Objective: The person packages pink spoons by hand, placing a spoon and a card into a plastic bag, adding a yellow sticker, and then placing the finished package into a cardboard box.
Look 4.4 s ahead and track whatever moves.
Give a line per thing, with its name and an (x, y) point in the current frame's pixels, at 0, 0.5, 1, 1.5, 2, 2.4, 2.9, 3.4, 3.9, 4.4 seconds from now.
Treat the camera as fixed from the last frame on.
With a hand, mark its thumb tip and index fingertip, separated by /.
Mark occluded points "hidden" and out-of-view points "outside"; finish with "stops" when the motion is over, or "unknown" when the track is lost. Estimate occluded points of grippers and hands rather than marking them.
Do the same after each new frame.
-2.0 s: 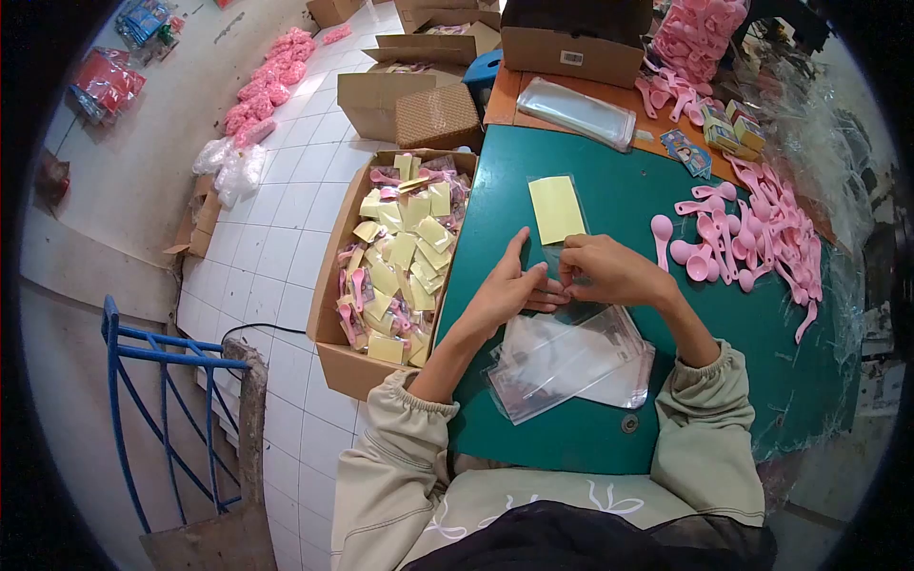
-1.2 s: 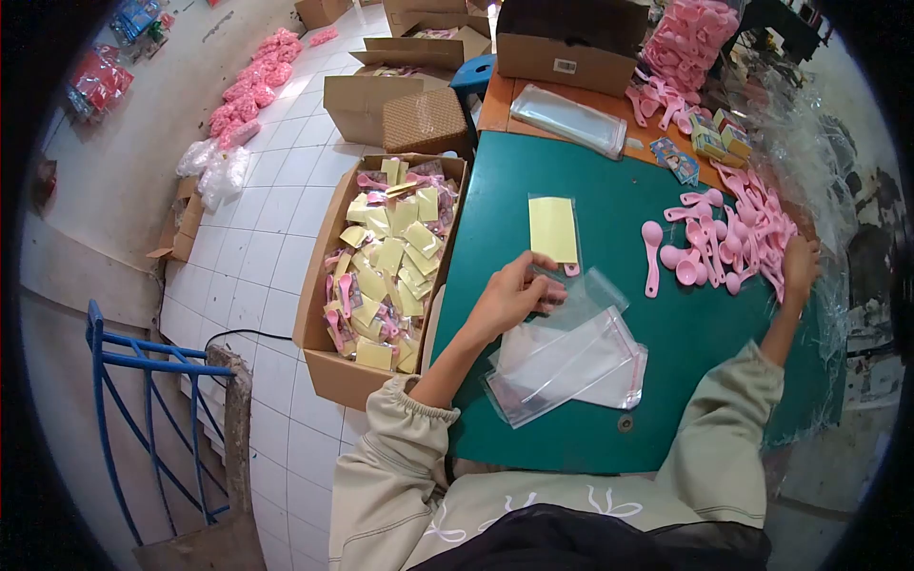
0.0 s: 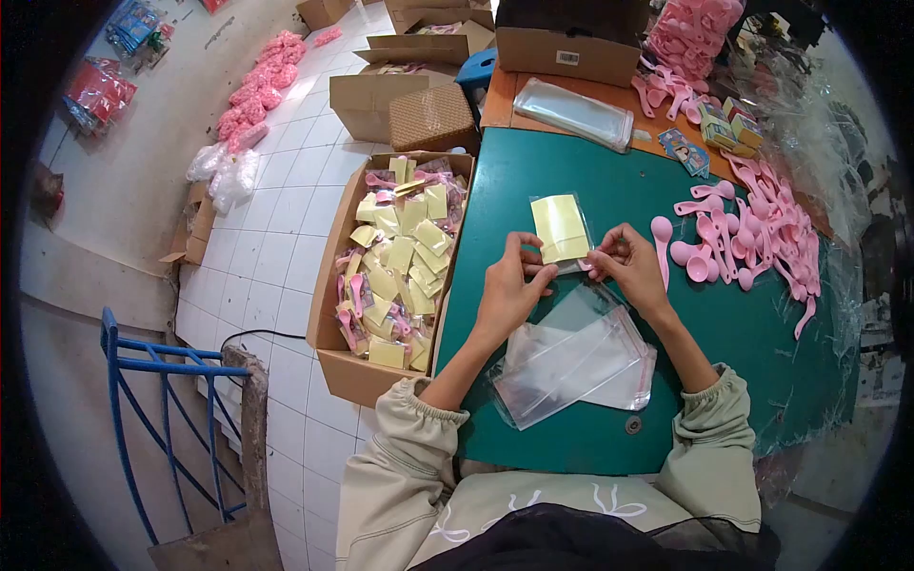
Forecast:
clear packet with yellow-backed card and pink spoon: (561, 233) (560, 234) (480, 247) (399, 263) stops
pink plastic spoon: (661, 246) (661, 246) (659, 247) (645, 253) (632, 278) (631, 233) (604, 265) (555, 299) (548, 302) (575, 324)
clear plastic bag: hidden hidden (570, 320) (580, 313) (576, 287) (584, 289) (597, 276) (579, 250) (577, 252) (596, 292)
picture card with yellow back: hidden hidden hidden hidden hidden hidden (696, 170) (688, 153) (682, 143) (625, 294)
left hand: (554, 265)/(541, 249) (553, 266)/(544, 235) (407, 253)/(387, 231) (578, 302)/(584, 260) (568, 261)/(558, 254) (579, 266)/(573, 252) (575, 256)/(587, 273) (547, 230)/(579, 241) (552, 230)/(579, 238) (594, 277)/(600, 269)
right hand: (593, 251)/(602, 249) (590, 255)/(585, 229) (659, 268)/(665, 238) (668, 225)/(662, 215) (644, 236)/(650, 231) (665, 193)/(674, 182) (631, 221)/(641, 210) (657, 139)/(653, 137) (698, 146)/(698, 133) (638, 280)/(628, 258)

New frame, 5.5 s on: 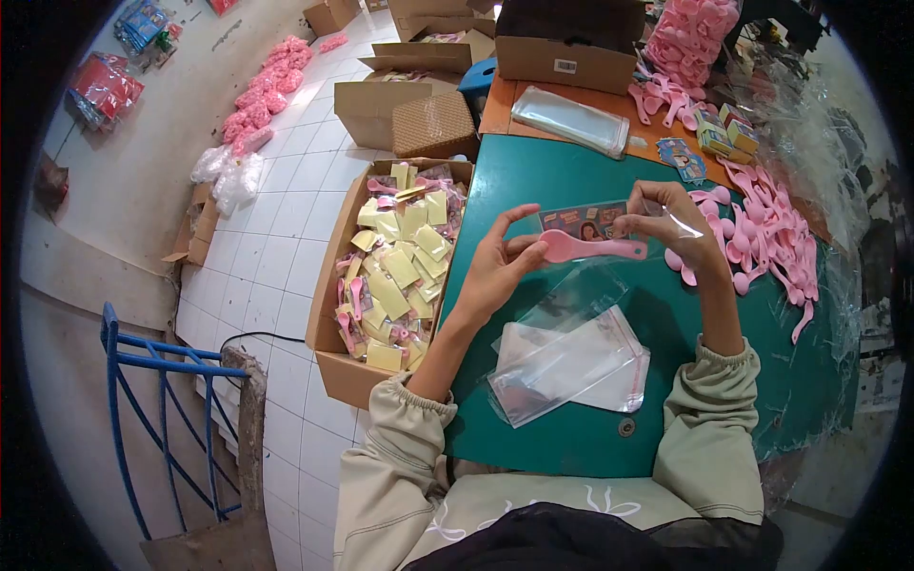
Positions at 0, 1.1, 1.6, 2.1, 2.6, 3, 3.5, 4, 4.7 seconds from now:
pink plastic spoon: (588, 248) hidden hidden hidden (582, 254) (579, 258) (578, 280) (577, 281) hidden
clear plastic bag: (600, 233) (572, 236) (569, 233) (568, 232) (571, 244) (568, 242) (560, 254) (559, 251) (519, 245)
picture card with yellow back: (584, 224) (576, 213) (570, 214) (567, 215) (566, 217) (565, 217) (560, 242) (559, 243) (520, 235)
left hand: (542, 243)/(527, 208) (543, 267)/(544, 245) (543, 273)/(541, 247) (541, 266)/(534, 246) (545, 280)/(543, 248) (549, 274)/(559, 276) (539, 292)/(537, 282) (543, 285)/(534, 279) (507, 275)/(495, 234)
right hand: (618, 224)/(636, 222) (563, 298)/(567, 287) (565, 311)/(569, 290) (564, 296)/(566, 286) (672, 301)/(676, 290) (624, 297)/(631, 240) (581, 299)/(587, 285) (585, 277)/(592, 278) (632, 242)/(628, 225)

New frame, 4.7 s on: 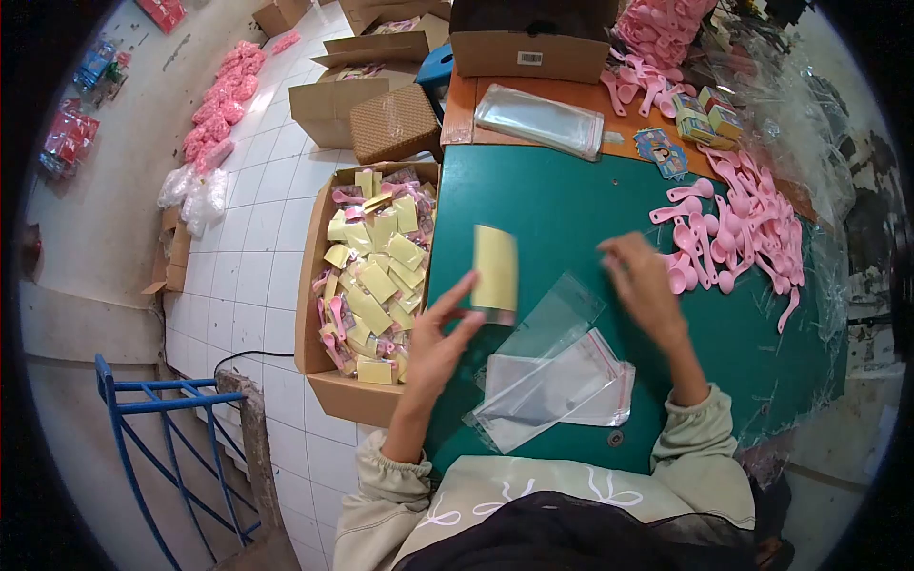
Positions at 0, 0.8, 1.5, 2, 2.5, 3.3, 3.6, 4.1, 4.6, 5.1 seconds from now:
clear plastic bag: (494, 277) (403, 296) stops
picture card with yellow back: (494, 268) (403, 294) stops
pink plastic spoon: (676, 211) (660, 199) (601, 261) (571, 280) (524, 321) (534, 331) (535, 332) (546, 341) (550, 332) (554, 322)
clear plastic bag: (546, 331) (553, 329) (552, 303) (561, 294) (550, 284) (565, 295) (565, 296) (573, 320) (571, 326) (567, 310)
picture card with yellow back: hidden hidden hidden (667, 162) (666, 159) (630, 277) (629, 259) (615, 314) (579, 327) (561, 307)
left hand: (484, 315)/(468, 271) (559, 310)/(555, 288) (552, 278)/(552, 272) (549, 272)/(557, 271) (521, 260)/(554, 263) (553, 271)/(575, 283) (552, 273)/(570, 286) (565, 298)/(571, 306) (571, 305)/(567, 275) (538, 317)/(540, 272)
right hand: (613, 263)/(608, 245) (677, 199)/(671, 183) (635, 226)/(640, 214) (602, 242)/(615, 239) (664, 156)/(674, 150) (664, 254)/(644, 237) (668, 245)/(650, 222) (637, 284)/(624, 272) (590, 321)/(579, 300) (598, 295)/(600, 280)

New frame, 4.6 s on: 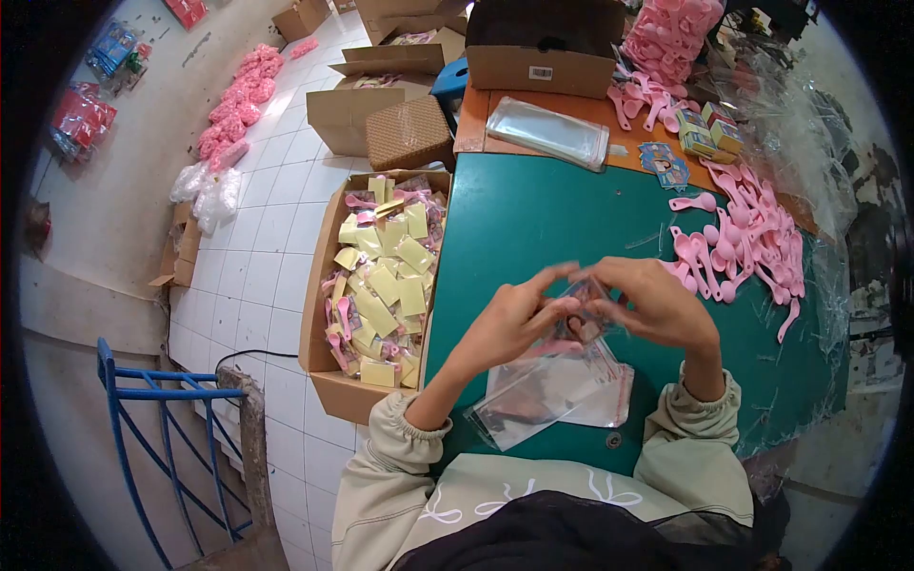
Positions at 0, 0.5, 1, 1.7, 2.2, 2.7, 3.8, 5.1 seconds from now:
pink plastic spoon: (552, 327) (555, 319) (569, 295) (561, 287) (556, 282) (554, 292) (573, 291) (570, 295)
clear plastic bag: (571, 320) (568, 306) (571, 283) (538, 242) (539, 254) (538, 268) (556, 258) (551, 263)
picture card with yellow back: (578, 317) (562, 300) (561, 275) (534, 227) (533, 244) (533, 253) (553, 252) (549, 256)
left hand: (572, 300)/(569, 274) (540, 313)/(544, 271) (539, 300)/(526, 247) (519, 297)/(508, 255) (519, 299)/(514, 255) (527, 307)/(543, 300) (545, 295)/(536, 293) (541, 290)/(534, 270)
right hand: (590, 314)/(580, 294) (598, 292)/(600, 279) (596, 270)/(609, 264) (533, 311)/(537, 296) (544, 337)/(548, 327) (761, 250)/(761, 233) (580, 289)/(581, 291) (577, 288)/(576, 259)

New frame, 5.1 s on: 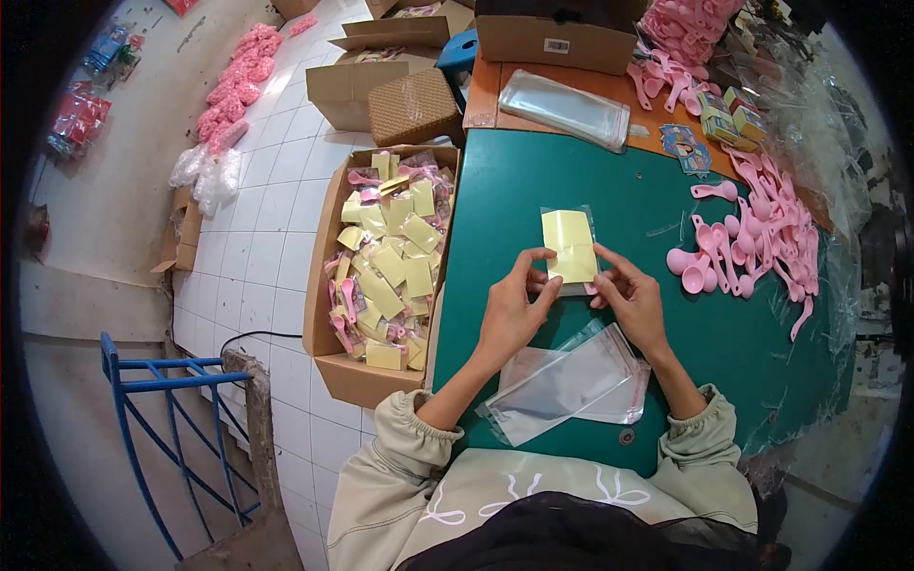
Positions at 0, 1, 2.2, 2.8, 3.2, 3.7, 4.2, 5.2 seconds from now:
pink plastic spoon: hidden (694, 272) (691, 278) (605, 306) (585, 315) (509, 336) (520, 338) (561, 346)
clear plastic bag: (550, 378) (561, 372) (574, 330) (573, 328) (572, 320) (539, 298) (551, 306) (595, 346)
picture card with yellow back: hidden hidden hidden hidden (693, 164) (686, 151) (688, 142) (608, 347)
left hand: (559, 281)/(552, 258) (576, 356)/(573, 331) (573, 321)/(572, 305) (576, 322)/(576, 296) (568, 317)/(578, 326) (515, 285)/(540, 285) (536, 287)/(556, 289) (582, 326)/(594, 315)
right hand: (597, 279)/(596, 247) (731, 266)/(738, 253) (717, 253)/(715, 243) (632, 283)/(651, 271) (626, 298)/(630, 283) (678, 147)/(684, 145) (710, 155)/(714, 147) (618, 325)/(620, 302)

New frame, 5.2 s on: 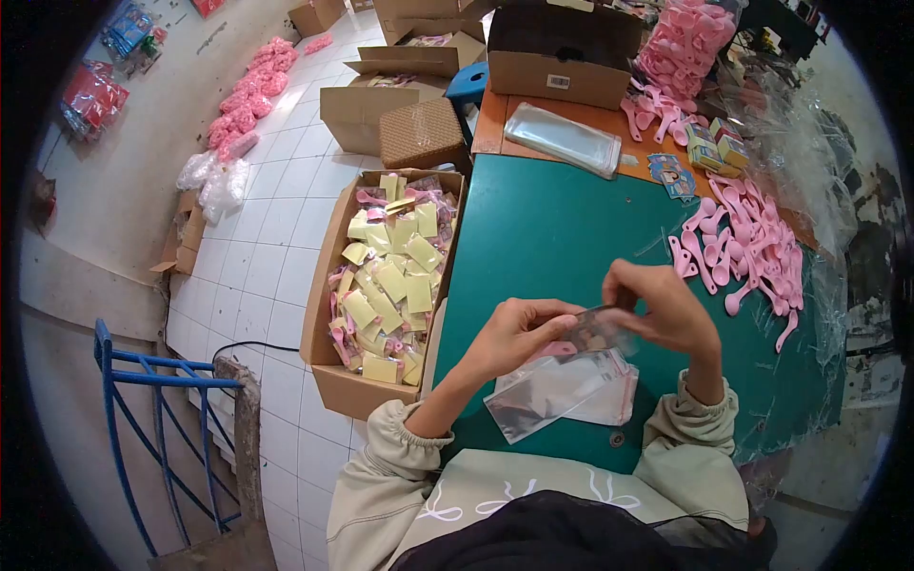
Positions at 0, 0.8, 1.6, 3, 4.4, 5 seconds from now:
pink plastic spoon: (554, 348) (551, 330) (563, 274) (552, 297) (566, 310) (564, 311)
clear plastic bag: (586, 337) (568, 317) (543, 261) (537, 280) stops
picture card with yellow back: (597, 330) (565, 308) (538, 239) (534, 254) (543, 269) (540, 270)
left hand: (574, 320)/(584, 313) (532, 313)/(524, 276) (523, 296)/(507, 271) (520, 311)/(522, 283) (532, 322)/(526, 317) (529, 317)/(524, 286)
right hand: (606, 318)/(607, 297) (600, 303)/(607, 298) (570, 303)/(564, 271) (715, 306)/(710, 299) (575, 304)/(579, 308) (575, 306)/(570, 286)

